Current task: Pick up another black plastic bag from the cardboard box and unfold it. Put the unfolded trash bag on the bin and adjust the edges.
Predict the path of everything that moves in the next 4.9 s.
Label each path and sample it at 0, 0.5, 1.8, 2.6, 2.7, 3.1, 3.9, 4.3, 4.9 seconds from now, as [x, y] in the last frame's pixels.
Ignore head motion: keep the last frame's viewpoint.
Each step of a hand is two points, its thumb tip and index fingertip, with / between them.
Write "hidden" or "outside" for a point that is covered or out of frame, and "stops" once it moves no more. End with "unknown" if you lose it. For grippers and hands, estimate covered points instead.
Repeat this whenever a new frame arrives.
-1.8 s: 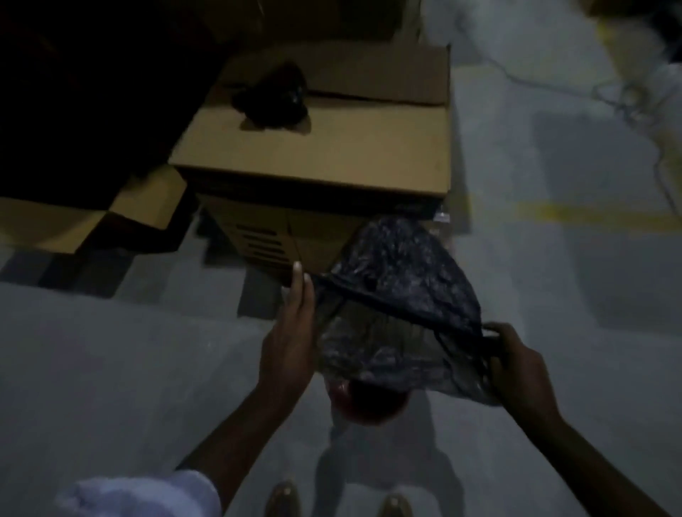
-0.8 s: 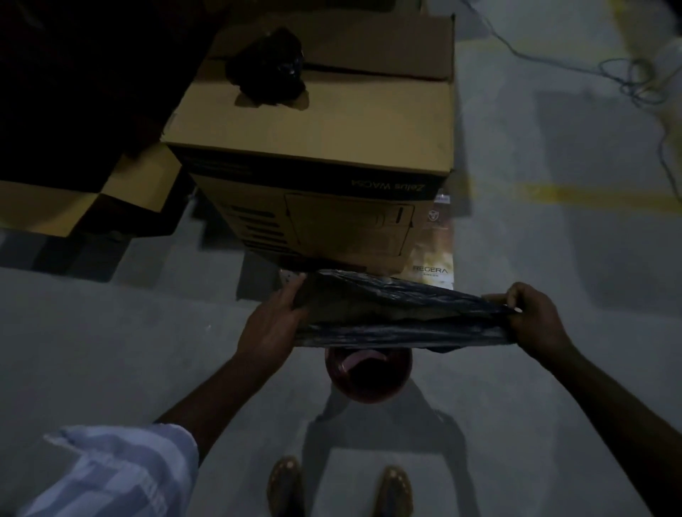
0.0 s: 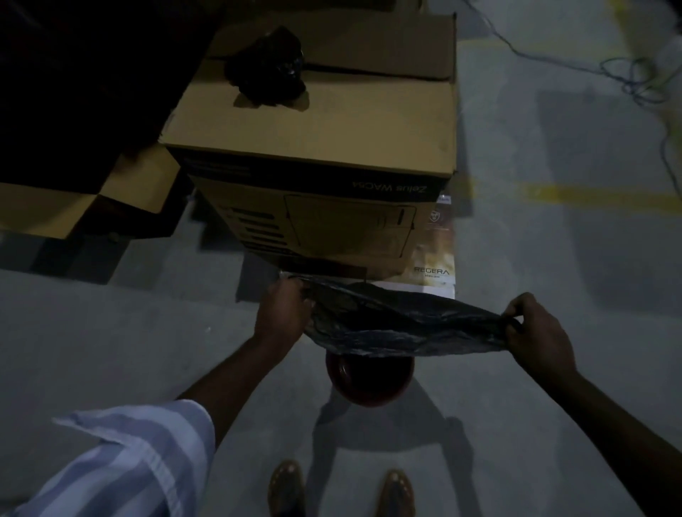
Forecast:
black plastic trash bag: [403, 323] [373, 304] [377, 338] [390, 350] [387, 353] [382, 377] [374, 377] [366, 381] [373, 366]
left hand: [307, 304]/[309, 301] [348, 325]/[354, 287] [337, 361]/[308, 306] [343, 377]/[313, 326] [335, 381]/[306, 331] [330, 398]/[309, 346] [324, 399]/[301, 358] [327, 392]/[302, 363] [344, 368]/[338, 342]
right hand: [511, 330]/[512, 318] [378, 329]/[363, 315] [454, 364]/[447, 333] [453, 389]/[449, 348] [450, 390]/[451, 347] [433, 405]/[450, 366] [408, 411]/[443, 381] [398, 403]/[429, 389] [402, 367]/[398, 379]

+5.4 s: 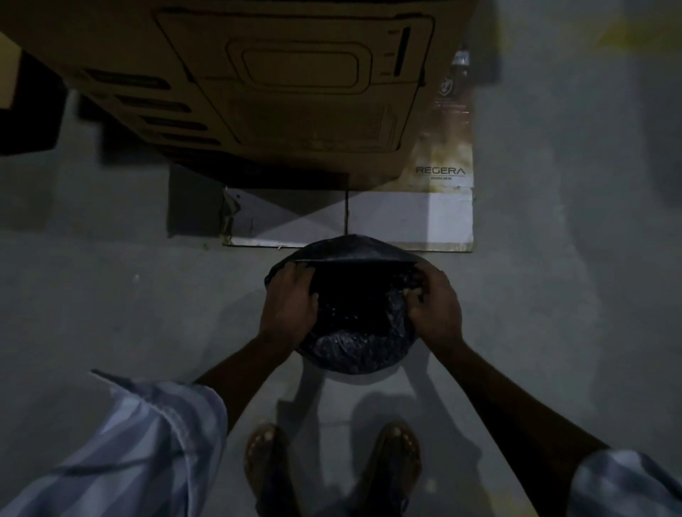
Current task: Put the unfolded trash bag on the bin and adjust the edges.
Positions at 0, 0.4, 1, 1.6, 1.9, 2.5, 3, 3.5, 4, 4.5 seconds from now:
black plastic trash bag: [356, 304] [354, 303] [359, 307] [365, 307] [367, 306] [369, 299] [367, 300] stops
left hand: [310, 298]/[310, 272] [313, 264]/[306, 253] [309, 271]/[306, 273] [310, 278]/[315, 278] [304, 293]/[305, 281] [352, 340]/[350, 292] [365, 335]/[366, 307] [330, 313]/[323, 299] [304, 342]/[314, 337] [295, 339]/[302, 341]
right hand: [411, 293]/[415, 266] [401, 253]/[401, 259] [397, 261]/[401, 261] [413, 260]/[413, 265] [424, 261]/[426, 269] [364, 320]/[366, 295] [369, 312]/[359, 303] [415, 310]/[415, 298] [421, 335]/[412, 333] [417, 349]/[407, 343]

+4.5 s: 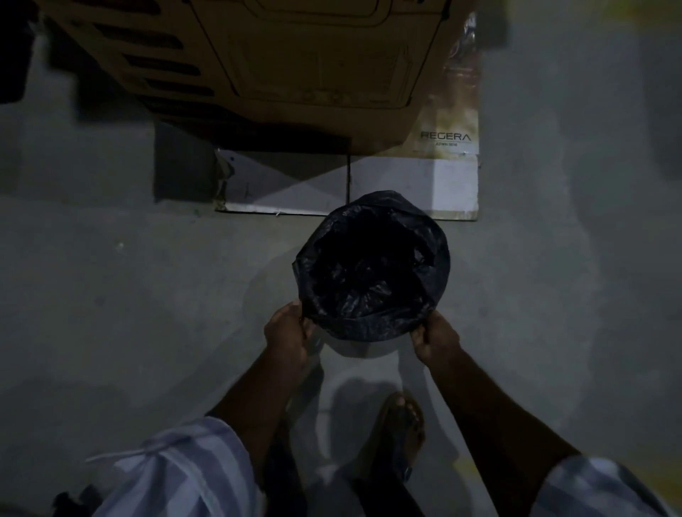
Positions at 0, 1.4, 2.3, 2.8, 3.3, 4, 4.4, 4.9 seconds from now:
left hand: [299, 303]/[307, 305] [329, 337]/[332, 334] [305, 253]/[311, 254] [341, 205]/[340, 208] [335, 200]/[332, 207] [335, 210]/[330, 233] [328, 237]/[322, 245] [306, 237]/[313, 247]
right hand: [427, 312]/[417, 307] [422, 323]/[410, 316] [435, 263]/[426, 264] [402, 197]/[401, 196] [399, 188]/[398, 193] [391, 190]/[393, 202] [406, 230]/[410, 225] [422, 212]/[419, 222]

